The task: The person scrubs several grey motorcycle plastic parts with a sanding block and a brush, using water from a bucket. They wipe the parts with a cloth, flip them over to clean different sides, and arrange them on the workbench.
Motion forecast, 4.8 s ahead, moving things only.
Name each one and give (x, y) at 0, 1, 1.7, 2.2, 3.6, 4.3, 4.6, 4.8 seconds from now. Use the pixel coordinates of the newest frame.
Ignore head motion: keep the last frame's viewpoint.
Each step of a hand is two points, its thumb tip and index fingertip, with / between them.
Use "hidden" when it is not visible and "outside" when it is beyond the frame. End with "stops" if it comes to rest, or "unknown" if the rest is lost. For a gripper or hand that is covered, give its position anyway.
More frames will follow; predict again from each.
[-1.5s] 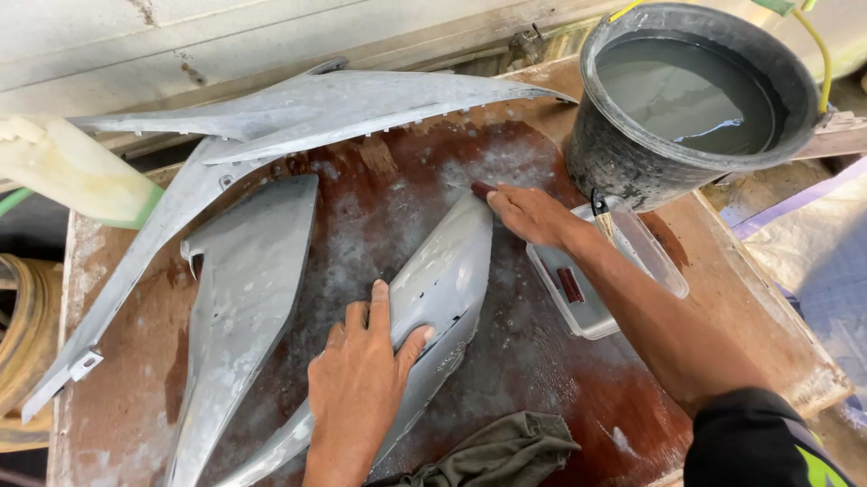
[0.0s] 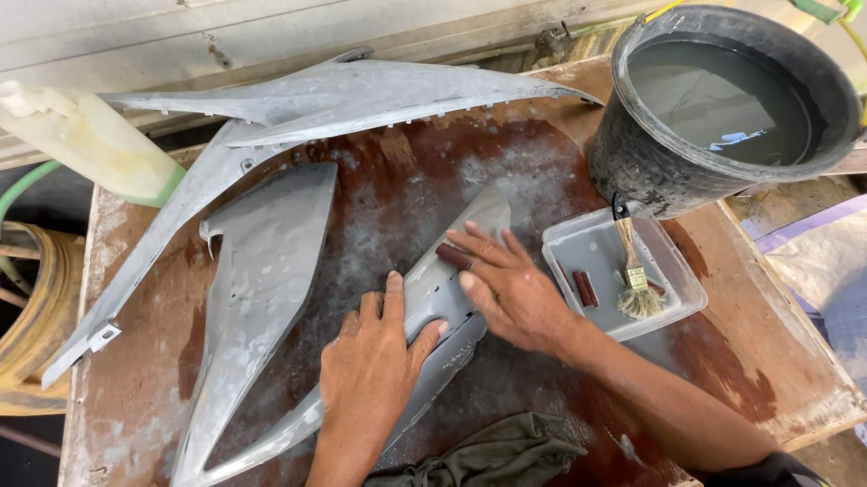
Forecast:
grey zigzag motorcycle fairing: (433, 291) (417, 300) (423, 298) (436, 290) (436, 289) (426, 299) (417, 317) (413, 325)
dark red sanding block: (455, 256) (442, 251) (394, 293) (460, 211) (472, 237) (418, 299) (459, 253) (434, 286)
left hand: (441, 324)/(388, 278) (445, 327)/(351, 260) (438, 331)/(349, 255) (446, 327)/(354, 258) (445, 328)/(384, 291) (449, 332)/(361, 264) (416, 364)/(356, 371) (418, 376)/(362, 371)
right hand: (468, 279)/(449, 253) (452, 269)/(437, 254) (404, 297)/(397, 308) (469, 202)/(461, 219) (488, 258)/(461, 245) (436, 328)/(409, 298) (467, 275)/(482, 304) (440, 310)/(427, 294)

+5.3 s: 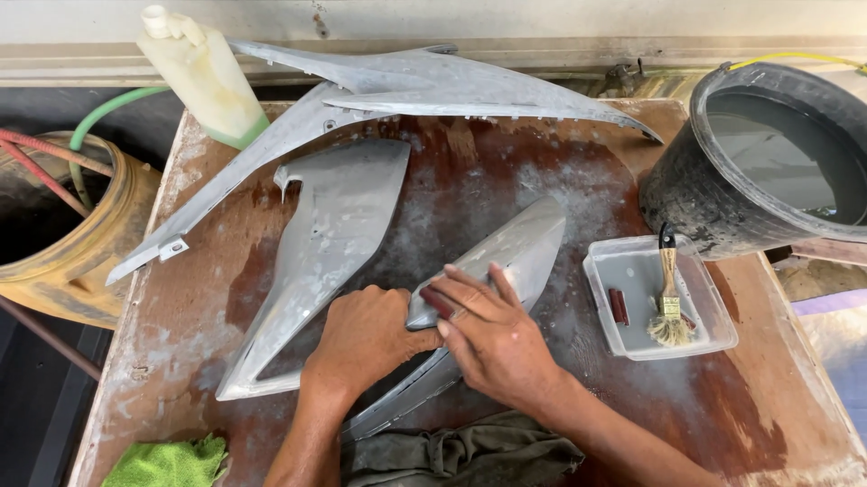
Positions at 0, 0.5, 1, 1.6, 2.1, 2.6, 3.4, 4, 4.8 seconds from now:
dark red sanding block: (438, 300) (430, 303) (453, 274) (431, 274) (438, 310) (469, 299) (595, 247) (559, 227) (499, 195)
wooden paintbrush with black tip: (669, 292) (669, 292) (669, 292) (669, 292) (669, 292) (669, 292) (669, 292) (678, 259) (524, 208)
left hand: (453, 344)/(399, 328) (450, 341)/(396, 337) (453, 346)/(399, 333) (450, 345)/(396, 332) (442, 339)/(389, 331) (464, 336)/(420, 261) (497, 336)/(470, 259) (647, 331)/(630, 316) (464, 308)/(405, 230)
right hand: (440, 323)/(430, 310) (438, 322)/(429, 316) (450, 291)/(454, 307) (434, 288)/(433, 301) (442, 336)/(425, 302) (467, 330)/(460, 286) (584, 272)/(590, 236) (664, 288)/(687, 295) (506, 219)/(480, 211)

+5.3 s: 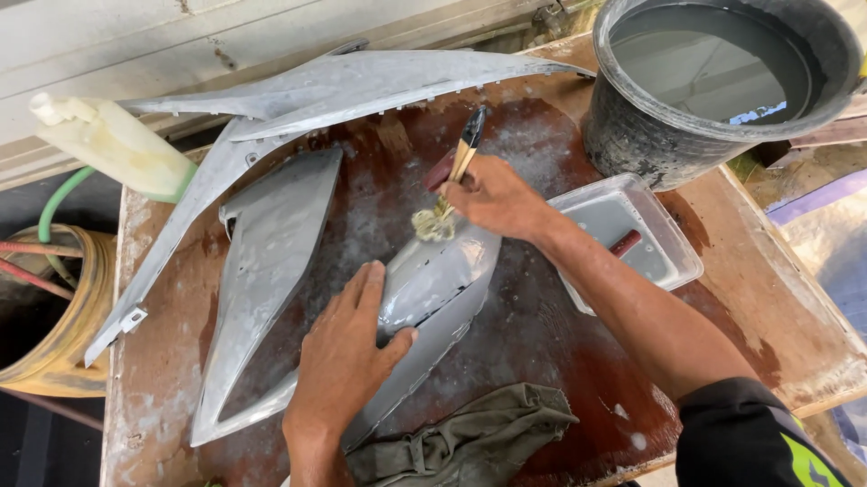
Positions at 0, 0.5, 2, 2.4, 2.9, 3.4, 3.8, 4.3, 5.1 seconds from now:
grey zigzag motorcycle fairing: (420, 284) (424, 276) (423, 268) (416, 283) (406, 292) (411, 299) (410, 300) (405, 297) (413, 294)
dark red sanding block: (440, 170) (506, 124) hidden (566, 219) (391, 309) (389, 338) (372, 347) (410, 289) (437, 256)
wooden paintbrush with black tip: (451, 183) (516, 132) (607, 237) (604, 252) stops
left hand: (406, 336)/(373, 271) (403, 334)/(388, 262) (478, 283)/(459, 217) (401, 331)/(359, 280) (375, 358)/(348, 310) (379, 377)/(351, 309) (379, 381)/(353, 307) (385, 365)/(353, 319) (396, 360)/(362, 327)
right hand: (451, 193)/(433, 187) (511, 143)/(505, 143) (592, 237)/(625, 252) (563, 235)/(563, 226) (400, 358)/(388, 309) (411, 375)/(374, 332) (395, 382)/(359, 343) (419, 327)/(408, 300) (443, 290)/(427, 250)

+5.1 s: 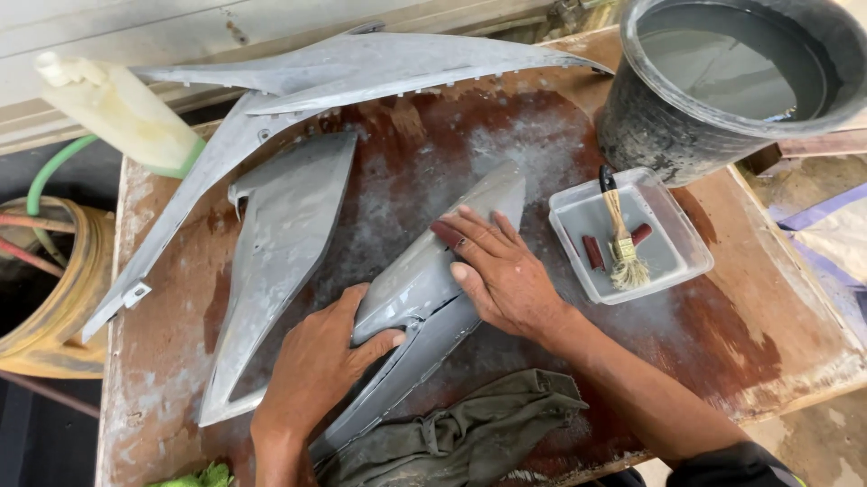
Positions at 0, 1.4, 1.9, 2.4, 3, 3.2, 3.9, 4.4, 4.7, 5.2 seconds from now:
grey zigzag motorcycle fairing: (420, 277) (423, 266) (426, 262) (432, 259) (432, 258) (428, 260) (426, 265) stops
dark red sanding block: (448, 235) (448, 277) (465, 233) (482, 218) (498, 219) (492, 213) (550, 212) (586, 254) stops
dark olive-grey cloth: (467, 429) (467, 429) (467, 429) (467, 429) (467, 429) (467, 429) (467, 429) (454, 436) (463, 403) (479, 297)
left hand: (405, 335)/(371, 303) (432, 314)/(384, 257) (441, 297)/(415, 229) (471, 292)/(444, 223) (468, 295)/(444, 228) (473, 296)/(451, 232) (498, 306)/(486, 253) (467, 362)/(471, 336) (488, 431)/(464, 355) (490, 307)/(477, 303)
right hand: (454, 268)/(438, 229) (447, 322)/(442, 270) (459, 273)/(458, 234) (474, 252)/(480, 242) (494, 227)/(506, 225) (484, 232)/(491, 225) (549, 229)/(548, 201) (510, 464)/(463, 385) (498, 381)/(496, 377) (504, 323)/(485, 242)

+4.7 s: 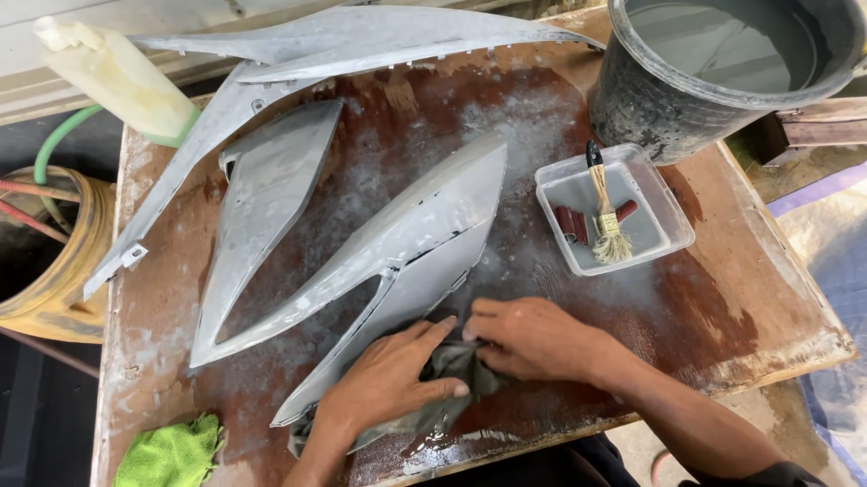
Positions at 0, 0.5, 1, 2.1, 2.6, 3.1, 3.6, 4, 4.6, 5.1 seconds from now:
dark olive-grey cloth: (454, 372) (470, 269) (603, 137) (711, 70) outside (755, 25) outside outside outside outside
left hand: (473, 391)/(455, 323) (478, 269)/(466, 265) (546, 154)/(532, 94) (669, 76)/(665, 74) (743, 11)/outside (701, 53)/outside (753, 61)/outside (746, 51)/(751, 26) (737, 29)/(742, 21) (754, 20)/outside
right hand: (487, 348)/(485, 344) (493, 287)/(477, 207) (593, 164)/(610, 82) (716, 99)/(712, 92) outside (755, 66)/(732, 31) outside outside outside outside

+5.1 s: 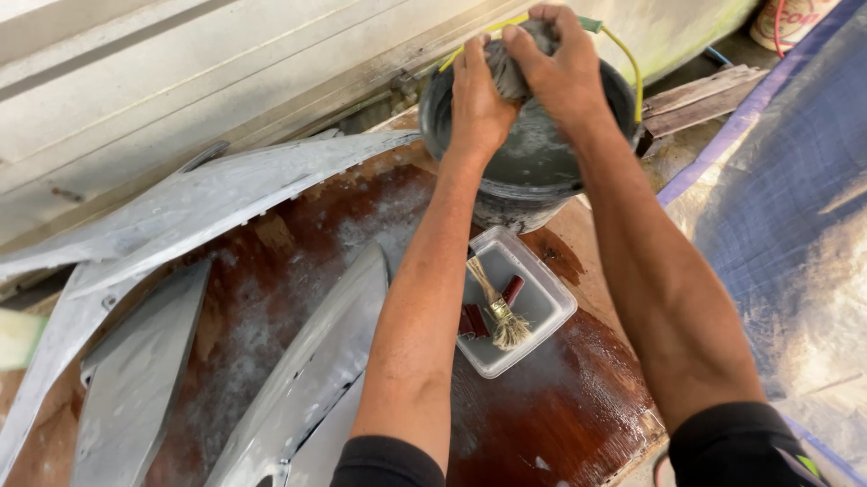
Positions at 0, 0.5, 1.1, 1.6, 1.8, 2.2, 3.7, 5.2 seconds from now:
grey zigzag motorcycle fairing: (306, 400) (306, 400) (306, 400) (266, 398) (267, 397) (257, 385) (246, 367) (266, 344)
dark olive-grey cloth: (516, 61) (422, 121) (186, 426) (217, 447) (240, 418) (318, 266) outside outside
left hand: (525, 100)/(492, 40) (443, 169)/(404, 84) (222, 471)/(160, 383) outside/(197, 455) outside/(197, 458) (235, 478)/(185, 458) (185, 427)/(197, 433) outside
right hand: (512, 40)/(534, 26) (404, 82)/(414, 79) (195, 371)/(165, 343) (208, 481)/(193, 446) (247, 438)/(215, 418) (316, 274)/(302, 264) outside (264, 419)/(201, 431)

